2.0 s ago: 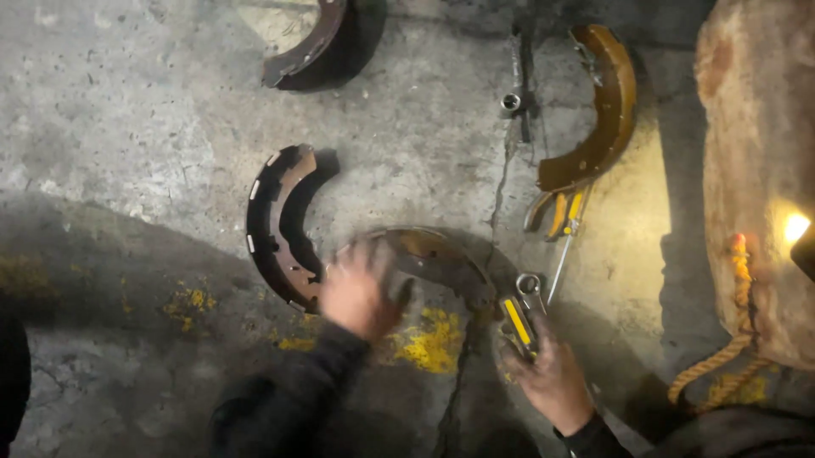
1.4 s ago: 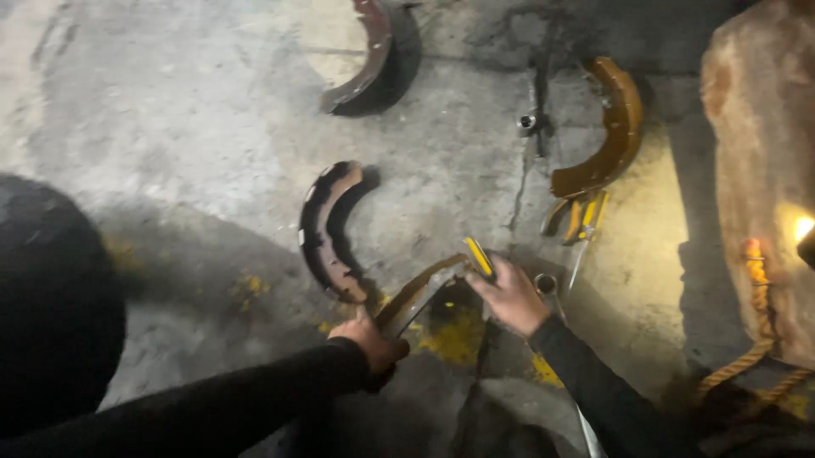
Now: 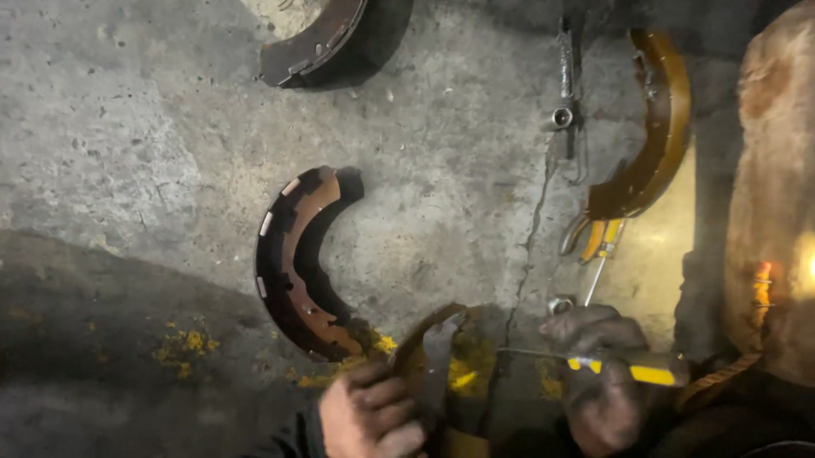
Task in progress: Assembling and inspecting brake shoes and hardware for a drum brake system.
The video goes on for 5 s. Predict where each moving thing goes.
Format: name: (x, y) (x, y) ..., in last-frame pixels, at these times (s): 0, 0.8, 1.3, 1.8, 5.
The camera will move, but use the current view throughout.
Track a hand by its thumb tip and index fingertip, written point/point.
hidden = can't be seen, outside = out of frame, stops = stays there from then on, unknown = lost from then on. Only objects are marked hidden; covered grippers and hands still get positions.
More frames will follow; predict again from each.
brake shoe with attached lever: (415, 350) (420, 329) (448, 329) (444, 328) (418, 364)
large yellow-handled flat screwdriver: (605, 366) (577, 399) hidden hidden (493, 307)
left hand: (411, 437)/(405, 422) (435, 426)/(437, 406) (457, 402)/(470, 410) (422, 344)/(446, 336) (479, 320)/(499, 297)
right hand: (608, 359)/(583, 348) (589, 407)/(555, 395) unknown

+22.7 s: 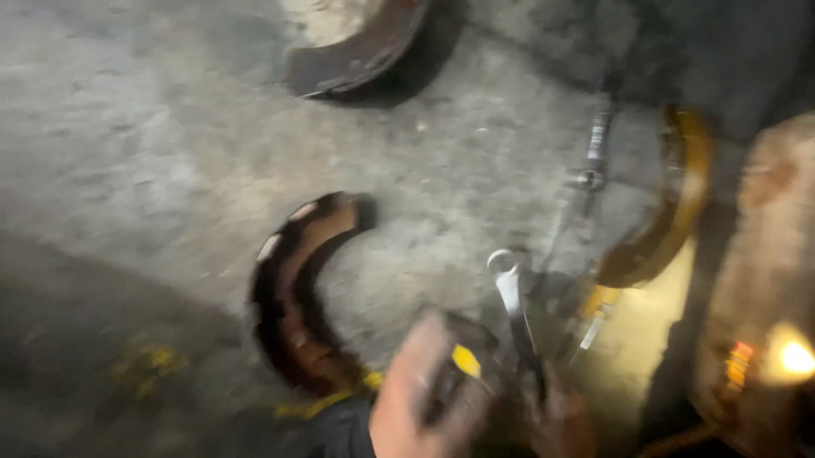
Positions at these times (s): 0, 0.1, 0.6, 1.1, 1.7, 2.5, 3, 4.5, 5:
brake shoe with attached lever: hidden hidden (483, 386) (551, 356) (425, 323) (445, 417) hidden hidden hidden
large yellow-handled flat screwdriver: (465, 363) (455, 361) (503, 362) (464, 326) (519, 410) stops
silver ring wrench: hidden (555, 354) (644, 437) stops
left hand: (492, 378)/(481, 354) (478, 381)/(484, 353) (496, 386)/(518, 351) (458, 318)/(463, 278) (444, 267)/(441, 229) (377, 353)/(437, 265) unknown

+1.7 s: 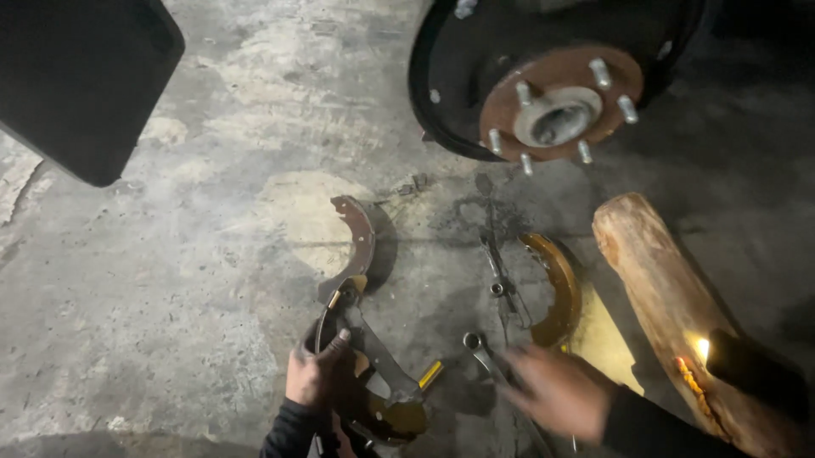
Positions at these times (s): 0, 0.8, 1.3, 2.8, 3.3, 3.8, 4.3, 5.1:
brake shoe with attached lever: (354, 379) (321, 347) (301, 344) (315, 314) (296, 314) (281, 318) (294, 309) (228, 358)
left hand: (345, 343)/(344, 334) (290, 321)/(294, 299) (292, 299)/(278, 270) (327, 298)/(305, 271) (288, 271)/(279, 236) (250, 276)/(255, 243) (268, 264)/(271, 227) (212, 330)/(217, 302)
right hand: (512, 408)/(501, 370) (489, 441)/(492, 392) (432, 366)/(421, 340) (510, 192)/(518, 202) (502, 207)/(502, 198) (497, 209)/(504, 207) (433, 297)/(428, 263) (486, 348)/(485, 335)

